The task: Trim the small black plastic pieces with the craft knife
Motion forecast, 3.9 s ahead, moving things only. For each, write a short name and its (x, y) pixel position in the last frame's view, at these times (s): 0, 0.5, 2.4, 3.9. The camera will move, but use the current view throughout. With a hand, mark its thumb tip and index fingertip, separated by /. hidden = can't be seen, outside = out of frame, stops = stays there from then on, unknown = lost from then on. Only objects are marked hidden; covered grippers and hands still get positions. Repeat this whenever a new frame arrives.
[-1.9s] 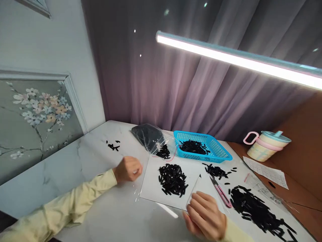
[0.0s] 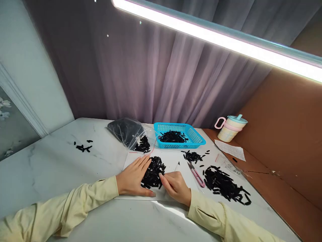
handful of small black plastic pieces: (151, 174) (151, 174) (153, 168) (154, 167)
left hand: (153, 197)/(153, 161) (149, 187)/(145, 162) (157, 176)/(152, 162) (159, 160)/(160, 165)
right hand: (162, 176)/(169, 189) (157, 180)/(164, 190) unknown

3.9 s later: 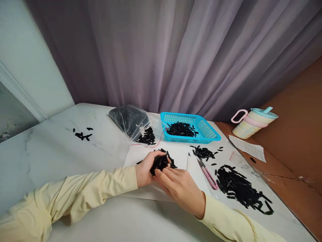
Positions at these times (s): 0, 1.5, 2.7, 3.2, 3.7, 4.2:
handful of small black plastic pieces: (159, 163) (155, 162) (159, 169) (160, 170) (159, 169) (158, 172)
small black plastic piece: hidden (174, 170) (170, 175) (171, 175) (173, 170) (170, 178)
left hand: (165, 155)/(167, 161) (162, 160)/(158, 171) (168, 169)/(162, 180) (171, 170)/(165, 184) (169, 169)/(165, 181) (165, 173)/(164, 183)
right hand: (159, 178)/(156, 176) (176, 168)/(171, 168) (174, 174)/(173, 174) (175, 174)/(173, 172) (177, 176)/(174, 166) (177, 176)/(174, 180)

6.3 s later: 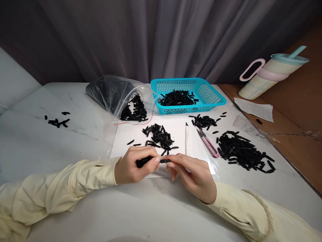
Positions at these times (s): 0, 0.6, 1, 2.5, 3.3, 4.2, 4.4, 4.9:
handful of small black plastic pieces: (144, 161) (144, 162) (144, 162) (145, 161) (145, 157) (146, 155) (145, 156) (146, 159)
small black plastic piece: (165, 161) (165, 161) (164, 160) (163, 162) (231, 133) hidden hidden hidden
left hand: (157, 158)/(156, 169) (157, 159)/(157, 168) (157, 158)/(157, 167) (157, 157)/(154, 168) (158, 137)/(151, 163) (160, 141)/(158, 168) (159, 140)/(157, 167) (161, 143)/(156, 172)
right hand: (173, 162)/(163, 160) (174, 163)/(163, 159) (172, 163)/(162, 158) (172, 165)/(165, 168) (243, 137)/(246, 146) (156, 156)/(158, 167) (158, 156)/(157, 167) (157, 155)/(159, 162)

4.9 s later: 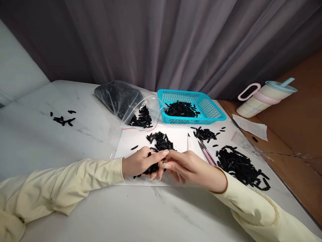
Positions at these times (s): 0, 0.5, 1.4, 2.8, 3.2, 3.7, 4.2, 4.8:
small black plastic piece: hidden (169, 170) (171, 167) (170, 168) (170, 168) (170, 168) (171, 158) (170, 156)
left hand: (167, 151)/(159, 180) (170, 156)/(160, 177) (170, 162)/(164, 170) (169, 162)/(162, 174) (169, 162)/(163, 172) (169, 163)/(164, 170) (167, 157)/(166, 168) (167, 160)/(165, 172)
right hand: (163, 163)/(164, 170) (173, 172)/(173, 177) (175, 171)/(171, 171) (175, 171)/(171, 171) (172, 171)/(169, 170) (173, 171)/(169, 170) (174, 161)/(169, 160) (176, 160)/(169, 161)

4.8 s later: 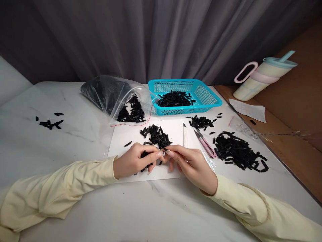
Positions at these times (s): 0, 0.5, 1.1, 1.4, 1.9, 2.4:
small black plastic piece: (164, 149) (163, 156) (165, 157) (164, 157) (185, 87) hidden
left hand: (161, 153)/(160, 165) (162, 153)/(159, 168) (161, 151)/(159, 166) (160, 152)/(158, 166) (160, 145)/(155, 160) (160, 154)/(150, 168)
right hand: (169, 153)/(163, 154) (166, 158)/(166, 164) (167, 159)/(169, 166) (166, 159)/(166, 164) (188, 93)/(189, 92) (155, 147)/(156, 152)

